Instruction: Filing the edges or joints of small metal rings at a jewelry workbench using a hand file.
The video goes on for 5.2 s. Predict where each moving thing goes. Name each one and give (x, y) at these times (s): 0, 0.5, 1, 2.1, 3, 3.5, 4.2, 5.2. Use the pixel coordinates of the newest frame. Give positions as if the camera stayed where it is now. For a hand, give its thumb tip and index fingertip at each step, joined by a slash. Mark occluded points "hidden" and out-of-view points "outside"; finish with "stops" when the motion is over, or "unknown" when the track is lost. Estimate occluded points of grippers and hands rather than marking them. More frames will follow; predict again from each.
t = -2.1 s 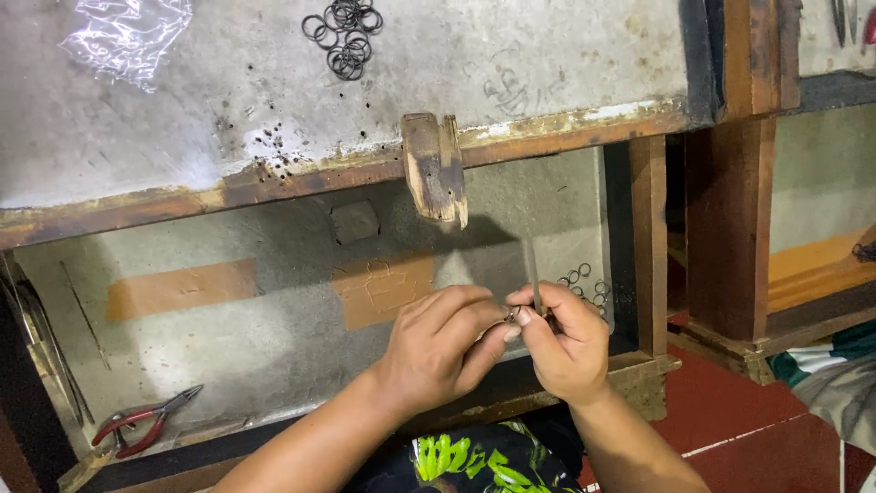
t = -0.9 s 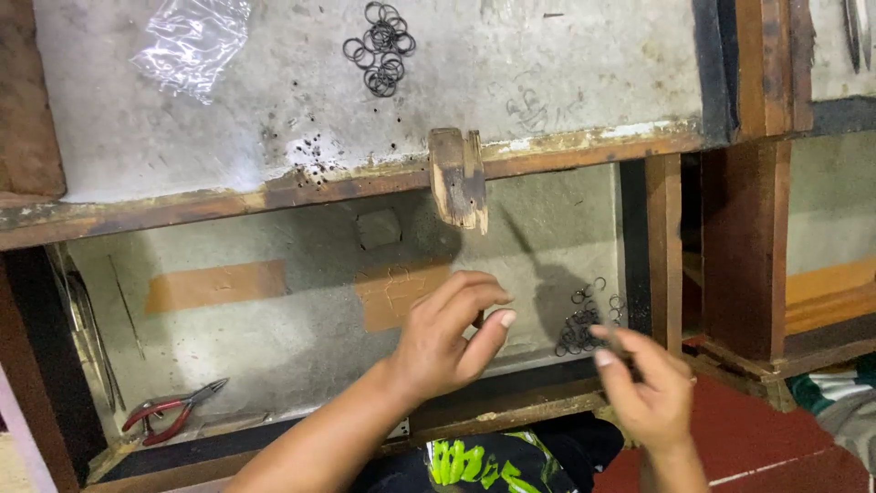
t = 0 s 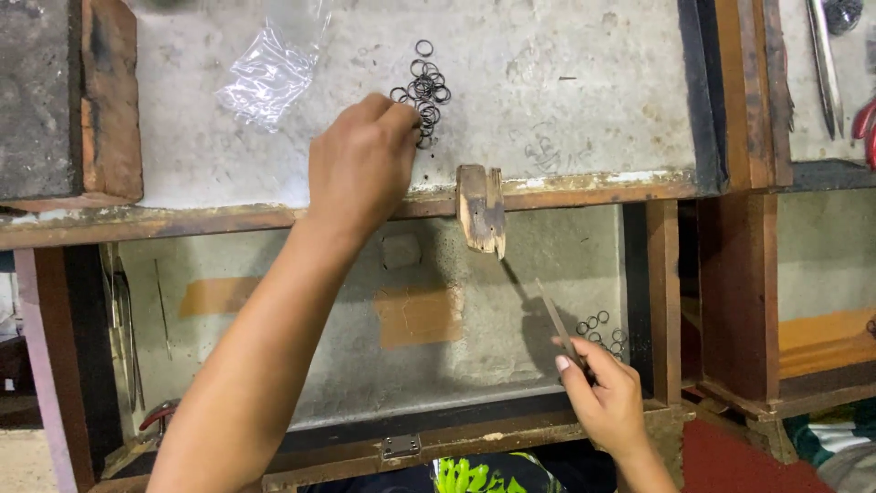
flat metal hand file: (563, 333) (569, 325) (519, 304) (489, 310) (496, 339) (504, 324) (479, 334) (478, 276)
small dark metal ring: hidden (470, 277) (492, 319) (482, 323) (485, 334) (485, 331) (488, 344) (487, 324)
left hand: (401, 131)/(400, 138) (464, 278)/(468, 274) (483, 324)/(487, 317) (468, 326)/(478, 321) (475, 331)/(470, 329) (475, 328)/(477, 320) (479, 333)/(478, 336) (489, 322)/(493, 303)
right hand: (563, 362)/(556, 340) (555, 362)/(552, 340) (501, 327)/(503, 321) (486, 327)/(490, 320) (487, 344)/(499, 333) (494, 338)/(502, 323) (488, 331)/(488, 331) (490, 317)/(490, 333)

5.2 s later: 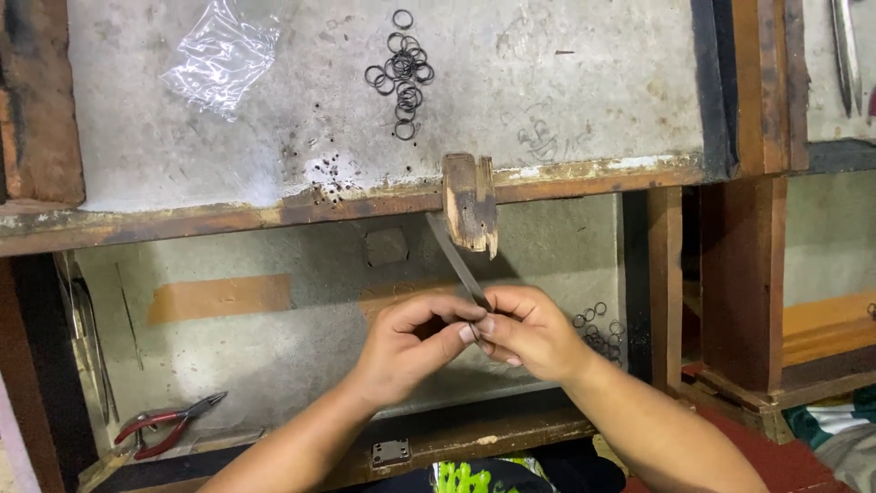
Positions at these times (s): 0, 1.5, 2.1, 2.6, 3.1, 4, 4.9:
flat metal hand file: (465, 274) (532, 295) (532, 293) (538, 290) (525, 297) (530, 307) (525, 302)
small dark metal ring: (475, 329) (485, 260) stops
left hand: (476, 329)/(480, 307) (484, 269)/(493, 277) (484, 269)/(485, 280) (485, 268)/(479, 283) (478, 268)/(486, 280) (490, 266)/(478, 266) (483, 263)/(473, 284)
right hand: (478, 319)/(480, 336) (552, 337)/(551, 304) (555, 330)/(551, 299) (558, 329)/(556, 298) (547, 331)/(541, 303) (540, 348)/(547, 316) (541, 347)/(537, 312)

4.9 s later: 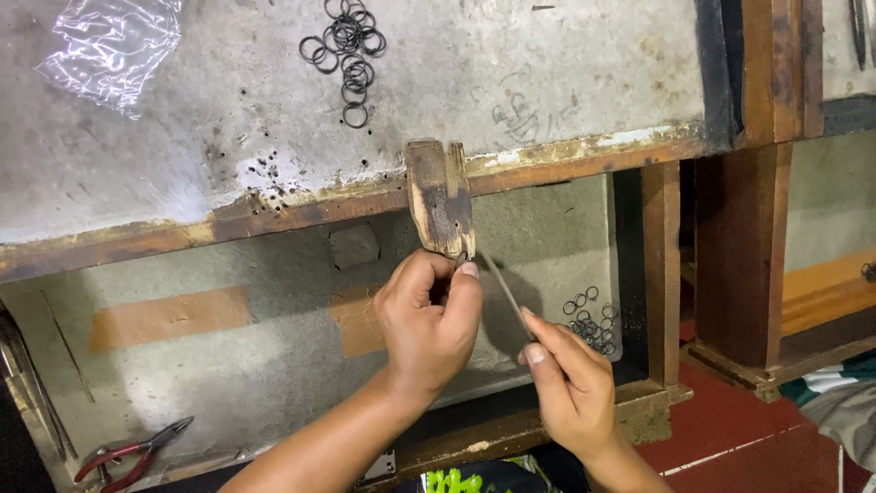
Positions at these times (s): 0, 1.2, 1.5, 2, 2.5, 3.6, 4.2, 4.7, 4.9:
flat metal hand file: (513, 304) (500, 292) (481, 263) (480, 253) (495, 274) (474, 243) (466, 228) (468, 237) (508, 309)
right hand: (533, 352)/(526, 314) (526, 344)/(519, 307) (506, 307)/(491, 273) (506, 299)/(491, 263) (515, 315)/(505, 282) (503, 292)/(491, 256) (493, 282)/(480, 248) (496, 291)/(492, 257) (526, 362)/(527, 327)

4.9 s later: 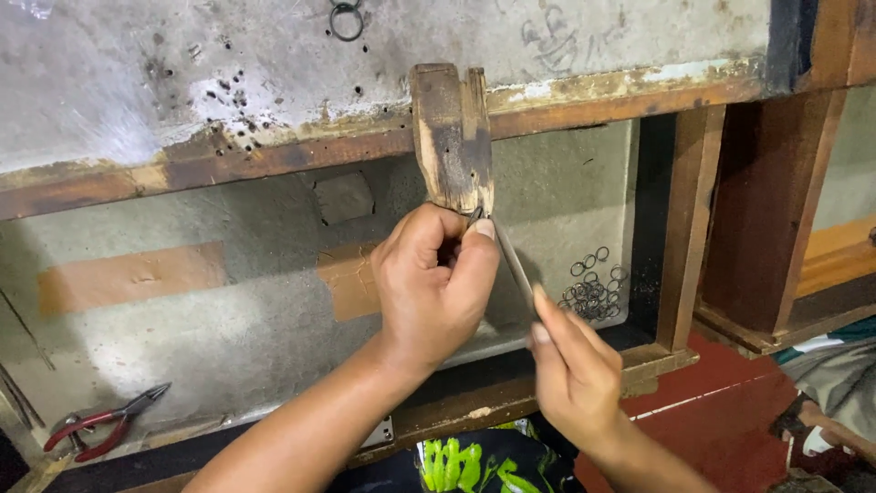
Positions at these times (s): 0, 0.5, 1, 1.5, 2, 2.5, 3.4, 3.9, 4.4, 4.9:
flat metal hand file: (519, 274) (531, 262) (520, 233) (516, 228) (524, 253) (502, 222) (537, 241) (514, 246) (509, 241) (517, 247)
left hand: (476, 228)/(459, 258) (479, 228)/(464, 251) (476, 225)/(472, 249) (477, 223)/(473, 248) (477, 231)/(459, 262) (474, 231)/(457, 260) (475, 232)/(458, 263) (473, 233)/(457, 264) (483, 226)/(469, 248) (483, 227)/(469, 249)
right hand: (537, 331)/(541, 294) (553, 305)/(552, 274) (550, 257)/(534, 240) (543, 244)/(531, 232) (550, 295)/(552, 263) (544, 265)/(532, 238) (549, 287)/(555, 251) (533, 290)/(535, 252) (532, 289)/(531, 254) (538, 295)/(540, 260)

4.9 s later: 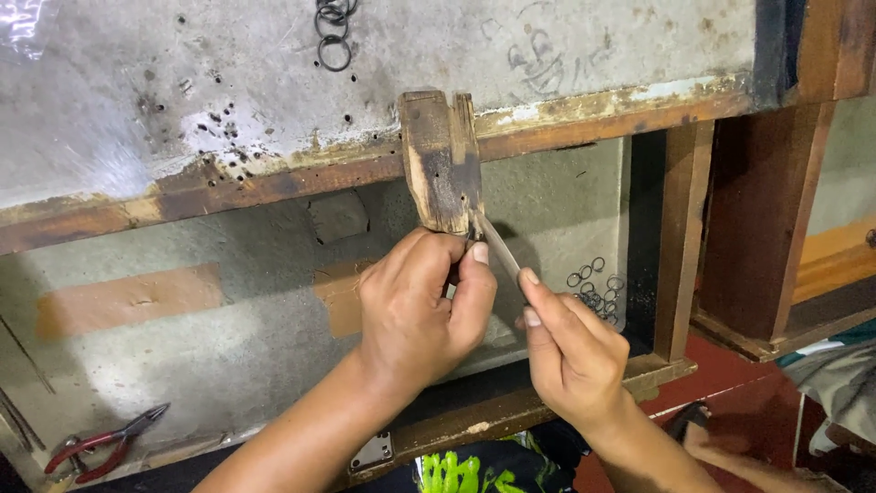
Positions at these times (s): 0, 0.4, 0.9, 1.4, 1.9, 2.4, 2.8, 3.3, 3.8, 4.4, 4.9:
flat metal hand file: (509, 264) (510, 267) (509, 264) (511, 266) (508, 261) (506, 259) (512, 235) (504, 268) stops
left hand: (472, 250)/(459, 271) (477, 249)/(458, 275) (479, 251)/(456, 276) (474, 250)/(452, 282) (475, 248)/(447, 287) (474, 247)/(449, 285) (468, 254)/(456, 283) (467, 255)/(448, 294) (467, 253)/(452, 285) (476, 256)/(463, 251) (486, 257)/(472, 253)
right hand: (531, 312)/(532, 278) (531, 313)/(533, 279) (532, 310)/(532, 275) (535, 313)/(537, 281) (527, 305)/(528, 272) (524, 303)/(527, 270) (534, 289)/(535, 251) (525, 312)/(526, 275) stops

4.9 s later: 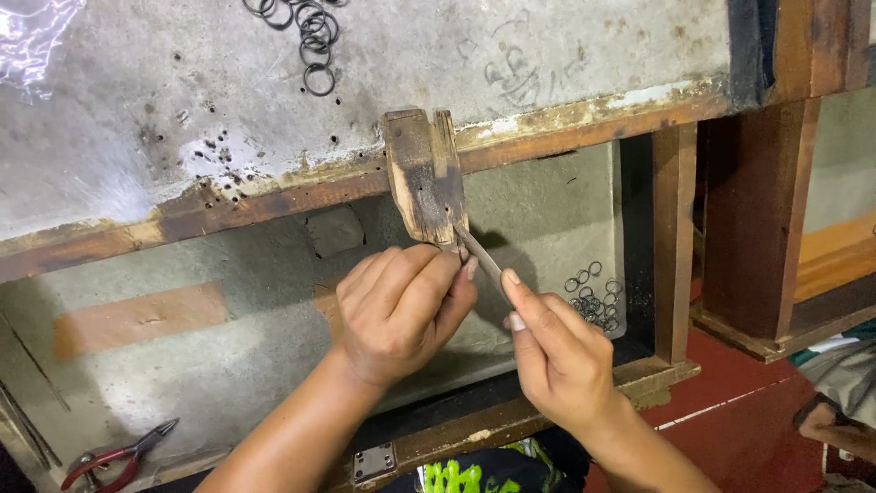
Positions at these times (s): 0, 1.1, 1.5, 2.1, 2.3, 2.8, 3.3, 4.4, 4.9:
flat metal hand file: (494, 271) (505, 282) (510, 289) (496, 271) (496, 273) (508, 275) (507, 281) (498, 276) (485, 260)
right hand: (518, 316)/(513, 279) (529, 318)/(525, 284) (531, 321)/(534, 297) (530, 311)/(528, 288) (528, 306)/(524, 287) (533, 321)/(538, 292) (530, 328)/(535, 292) (529, 324)/(527, 288) (521, 318)/(521, 281)

